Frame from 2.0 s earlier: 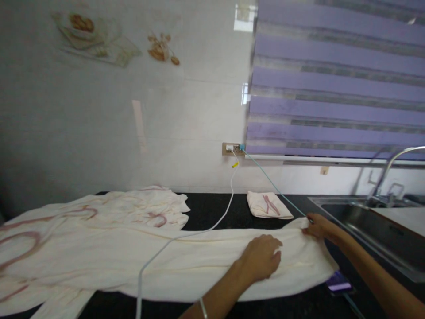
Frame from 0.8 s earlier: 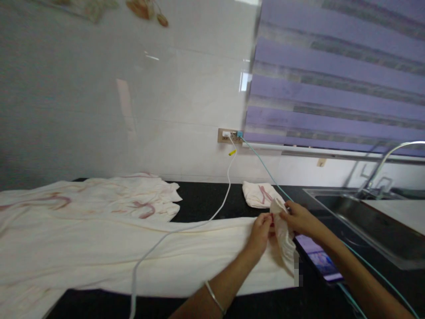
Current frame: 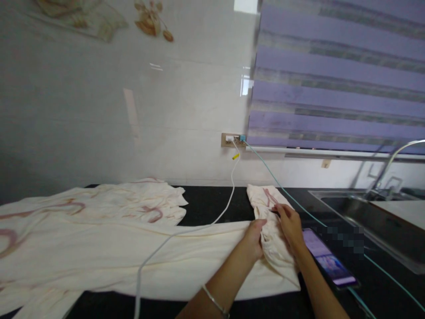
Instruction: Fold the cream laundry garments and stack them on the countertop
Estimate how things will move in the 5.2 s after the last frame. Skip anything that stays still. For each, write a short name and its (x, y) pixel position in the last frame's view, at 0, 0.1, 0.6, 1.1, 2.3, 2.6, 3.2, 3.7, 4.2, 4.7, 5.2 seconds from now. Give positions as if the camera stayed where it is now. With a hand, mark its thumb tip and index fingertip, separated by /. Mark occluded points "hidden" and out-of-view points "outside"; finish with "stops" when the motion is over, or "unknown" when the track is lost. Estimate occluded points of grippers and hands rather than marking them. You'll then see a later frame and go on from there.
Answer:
cream garment with pink trim: (169, 261) (167, 259) (168, 258) (161, 259) (157, 261) (160, 259) (160, 260) (162, 260) (161, 261) (161, 258) (166, 260)
left hand: (270, 221)/(279, 217) (269, 220)/(277, 216) (242, 228)/(245, 223) (218, 233)/(215, 226) (244, 247)/(239, 229) (247, 248)/(238, 229) (247, 249)/(242, 228) (246, 249)/(244, 230) (246, 251)/(245, 231) (251, 252)/(243, 228) (248, 249)/(242, 225)
right hand: (277, 204)/(273, 209) (275, 205)/(270, 208) (263, 215)/(262, 205) (238, 240)/(232, 226) (244, 235)/(246, 219) (260, 217)/(269, 212) (253, 230)/(254, 231) (252, 223)/(256, 221) (251, 230)/(249, 226) (255, 229)/(256, 218) (268, 226)/(266, 216)

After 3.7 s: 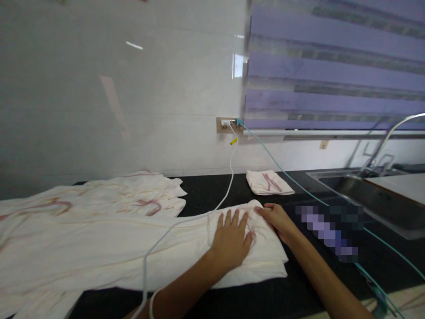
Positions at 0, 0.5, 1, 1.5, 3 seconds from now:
cream garment with pink trim: (166, 251) (166, 252) (165, 249) (170, 250) (184, 249)
right hand: (256, 208)/(259, 206) (255, 215)/(252, 212) (258, 213)/(259, 203) (271, 209)/(269, 200) (295, 197)/(299, 193)

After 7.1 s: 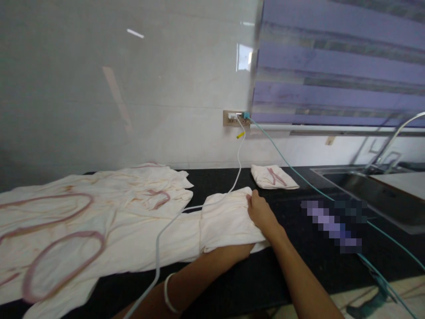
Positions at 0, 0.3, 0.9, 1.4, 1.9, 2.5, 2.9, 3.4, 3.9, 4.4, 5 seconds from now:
cream garment with pink trim: (176, 237) (187, 237) (201, 234) (209, 231) (237, 227) (239, 215) (239, 214) (241, 215) (242, 213) (241, 212) (232, 210)
right hand: (250, 198)/(251, 200) (259, 196)/(260, 198) (267, 194)/(267, 192) (272, 193)/(273, 194) (289, 195)/(288, 197) (293, 194)/(293, 196) (293, 193)/(293, 196) (294, 193)/(294, 195) (297, 192)/(298, 194) (292, 188)/(293, 193) (280, 196)/(280, 197)

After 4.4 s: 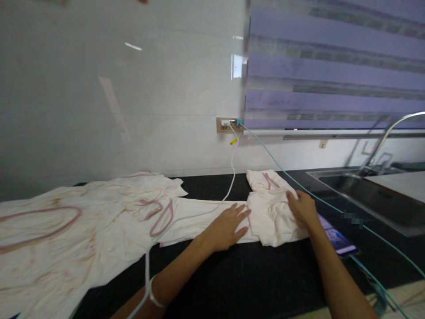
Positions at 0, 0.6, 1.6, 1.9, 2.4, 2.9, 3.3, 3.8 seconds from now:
cream garment with pink trim: (236, 220) (227, 218) (233, 224) (222, 216) (213, 217) (211, 220) (209, 225) (216, 234)
left hand: (247, 228)/(251, 213) (261, 234)/(263, 228) (243, 205)/(244, 200) (224, 194)/(235, 199) (209, 202)/(216, 202) (207, 198)/(200, 190) (232, 216)/(225, 203) (236, 214)/(233, 200)
right hand: (288, 193)/(288, 197) (276, 201)/(276, 203) (251, 202)/(246, 204) (255, 200)/(251, 202) (252, 205)/(249, 201) (250, 207)/(246, 201) (244, 209)/(239, 203) (242, 212)/(233, 200)

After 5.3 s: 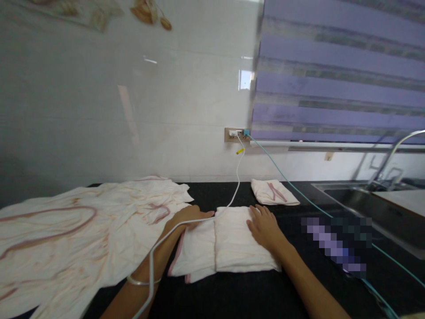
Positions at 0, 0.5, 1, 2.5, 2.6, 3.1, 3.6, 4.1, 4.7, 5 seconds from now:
cream garment with pink trim: (229, 242) (230, 242) (235, 238) (250, 239) (251, 239) (250, 239) stops
right hand: (249, 221)/(249, 208) (234, 239)/(225, 223) (232, 242)/(224, 226) (231, 248)/(231, 247) (232, 247)/(235, 248) (234, 243)/(230, 243) (231, 262)/(234, 262) (234, 244)/(244, 250) (235, 240)/(236, 218) (235, 240)/(238, 218)

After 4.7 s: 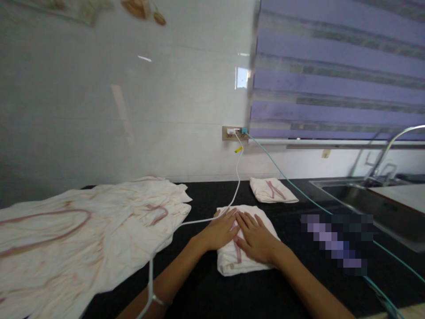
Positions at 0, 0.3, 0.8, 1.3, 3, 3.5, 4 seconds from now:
cream garment with pink trim: (247, 239) (247, 239) (248, 239) (249, 238) (254, 213) (270, 182) (268, 184)
left hand: (239, 227)/(242, 214) (239, 227)/(241, 212) (216, 209)/(209, 216) (232, 219)/(225, 227) (242, 201)/(243, 199) (261, 178)/(260, 175) (259, 178)/(256, 174)
right hand: (235, 239)/(235, 216) (235, 238)/(237, 216) (273, 212)/(278, 218) (260, 219)/(264, 227) (269, 201)/(267, 197) (282, 175)/(284, 171) (281, 181)/(280, 181)

